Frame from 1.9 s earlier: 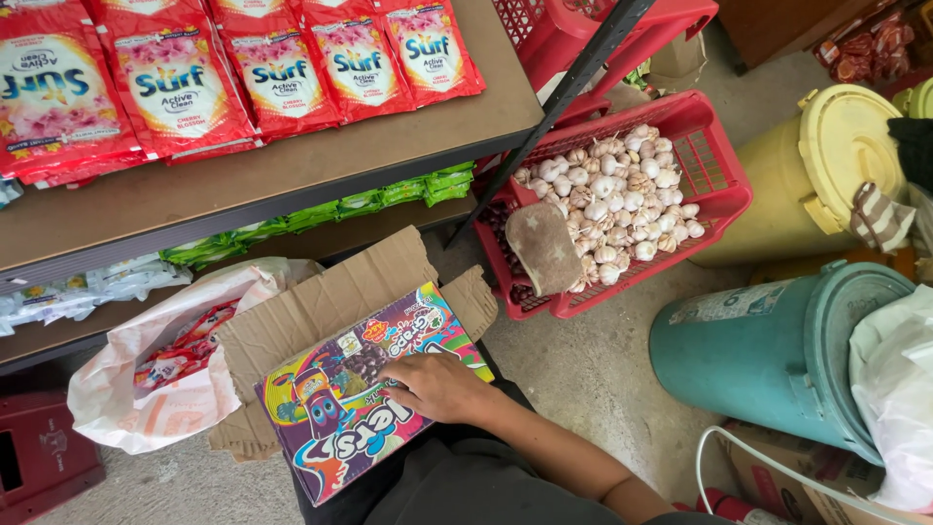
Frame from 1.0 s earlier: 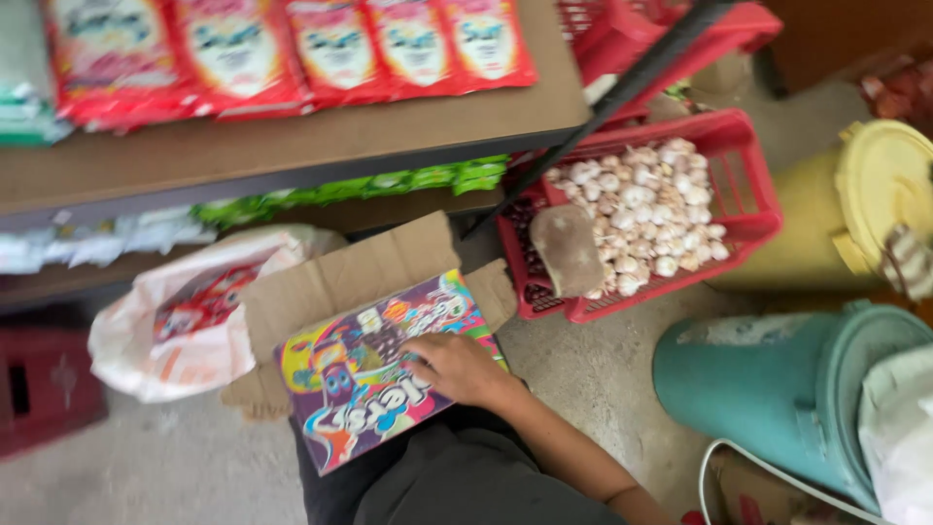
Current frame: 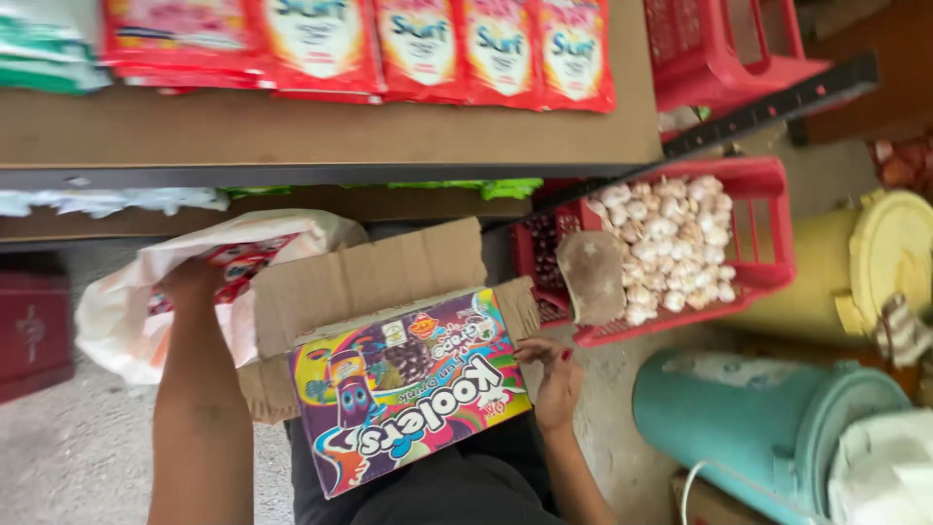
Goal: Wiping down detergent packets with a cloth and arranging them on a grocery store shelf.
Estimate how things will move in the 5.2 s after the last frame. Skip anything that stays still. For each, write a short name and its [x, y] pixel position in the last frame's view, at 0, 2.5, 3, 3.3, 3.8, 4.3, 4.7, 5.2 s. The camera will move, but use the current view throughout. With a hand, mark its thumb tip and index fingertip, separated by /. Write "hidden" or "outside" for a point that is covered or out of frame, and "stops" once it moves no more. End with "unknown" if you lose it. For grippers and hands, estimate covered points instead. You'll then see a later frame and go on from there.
strip of red Surf detergent packets: [233, 267] [319, 266] hidden outside hidden outside outside outside
beige cloth: [592, 276] [592, 276] [592, 276] [592, 276] [592, 276] [592, 276] [592, 276] [616, 238]
left hand: [212, 275]/[193, 276] [112, 131]/[103, 171] [403, 319]/[415, 292] [361, 382]/[375, 330] [397, 450]/[379, 429] outside/[450, 415] [454, 394]/[454, 371] [421, 317]/[424, 316]
right hand: [558, 352]/[524, 343] [534, 362]/[509, 365] [474, 370]/[471, 321] [513, 458]/[508, 412] [533, 442]/[533, 407] [516, 489]/[506, 476] [519, 283]/[519, 279] [623, 254]/[630, 247]

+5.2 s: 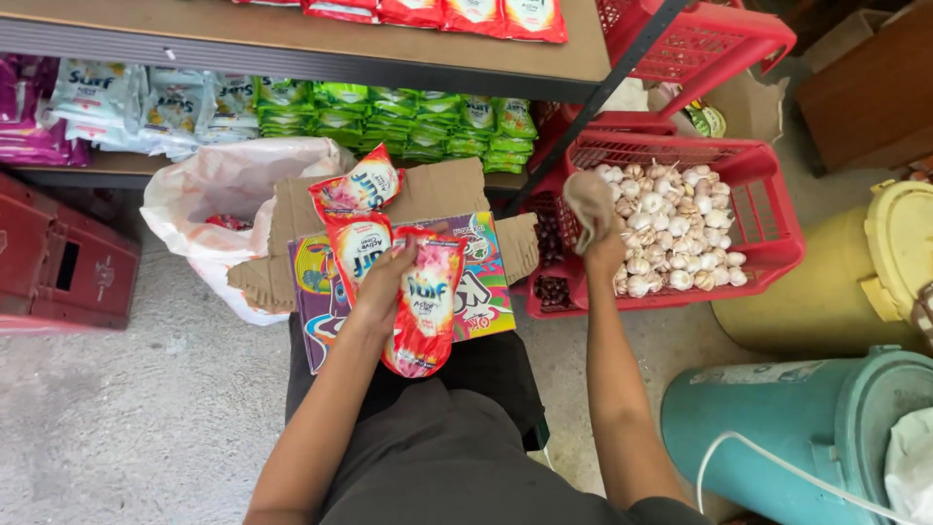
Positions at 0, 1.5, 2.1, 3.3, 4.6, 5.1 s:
strip of red Surf detergent packets: [388, 265] [382, 271] [377, 267] [404, 257] [383, 262] [385, 260]
beige cloth: [589, 207] [470, 219] [458, 282] [506, 278] [459, 273] [474, 269]
left hand: [412, 246]/[416, 252] [384, 239]/[414, 233] [412, 258]/[415, 259] [427, 286]/[425, 272] [376, 256]/[422, 245] [425, 324]/[418, 250]
right hand: [596, 219]/[603, 215] [496, 223]/[480, 231] [433, 274]/[445, 253] [501, 231]/[507, 221] [427, 269]/[421, 253] [443, 257]/[447, 238]

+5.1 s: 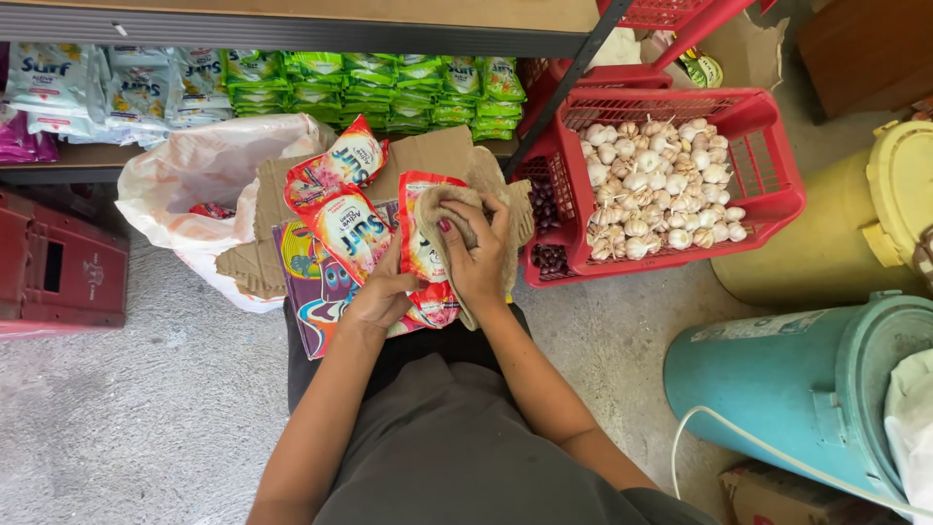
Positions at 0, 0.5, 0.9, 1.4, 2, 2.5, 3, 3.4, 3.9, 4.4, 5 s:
beige cloth: [469, 233] [474, 232] [477, 233] [467, 231] [469, 238] [461, 235] [462, 238] [459, 240] [476, 252] [478, 248] [472, 246]
left hand: [424, 294]/[413, 219] [433, 289]/[420, 218] [425, 292]/[424, 230] [404, 236]/[412, 222] [401, 237]/[407, 221] [403, 236]/[410, 216] [400, 236]/[409, 219] [400, 233]/[412, 217] [379, 231]/[397, 220] [397, 242]/[398, 228] [398, 240]/[393, 226]
right hand: [438, 223]/[441, 203] [424, 227]/[439, 204] [449, 219]/[454, 210] [422, 251]/[441, 225] [430, 239]/[441, 212] [419, 249]/[439, 209] [416, 253]/[436, 212] [413, 281]/[423, 226] [468, 232]/[472, 209] [438, 256]/[452, 245] [440, 263]/[442, 246]

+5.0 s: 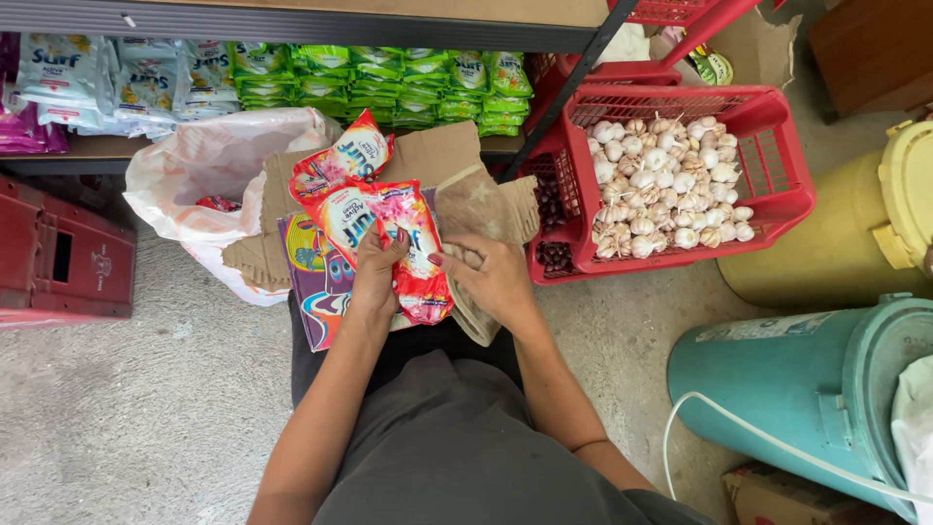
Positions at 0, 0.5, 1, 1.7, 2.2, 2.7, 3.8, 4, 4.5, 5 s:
beige cloth: [474, 241] [474, 234] [479, 220] [469, 219] [471, 212] [471, 209] stops
left hand: [400, 234]/[395, 220] [428, 243]/[409, 220] [424, 243]/[413, 218] [379, 212]/[408, 207] [373, 216]/[401, 209] [377, 218]/[403, 211] stops
right hand: [442, 257]/[444, 241] [442, 248]/[453, 239] [447, 195]/[458, 188] [427, 257]/[422, 229] [434, 258]/[426, 248] [445, 237]/[424, 235] [453, 225]/[429, 235] [453, 225]/[435, 241] [454, 223]/[426, 233] [453, 224]/[433, 240]

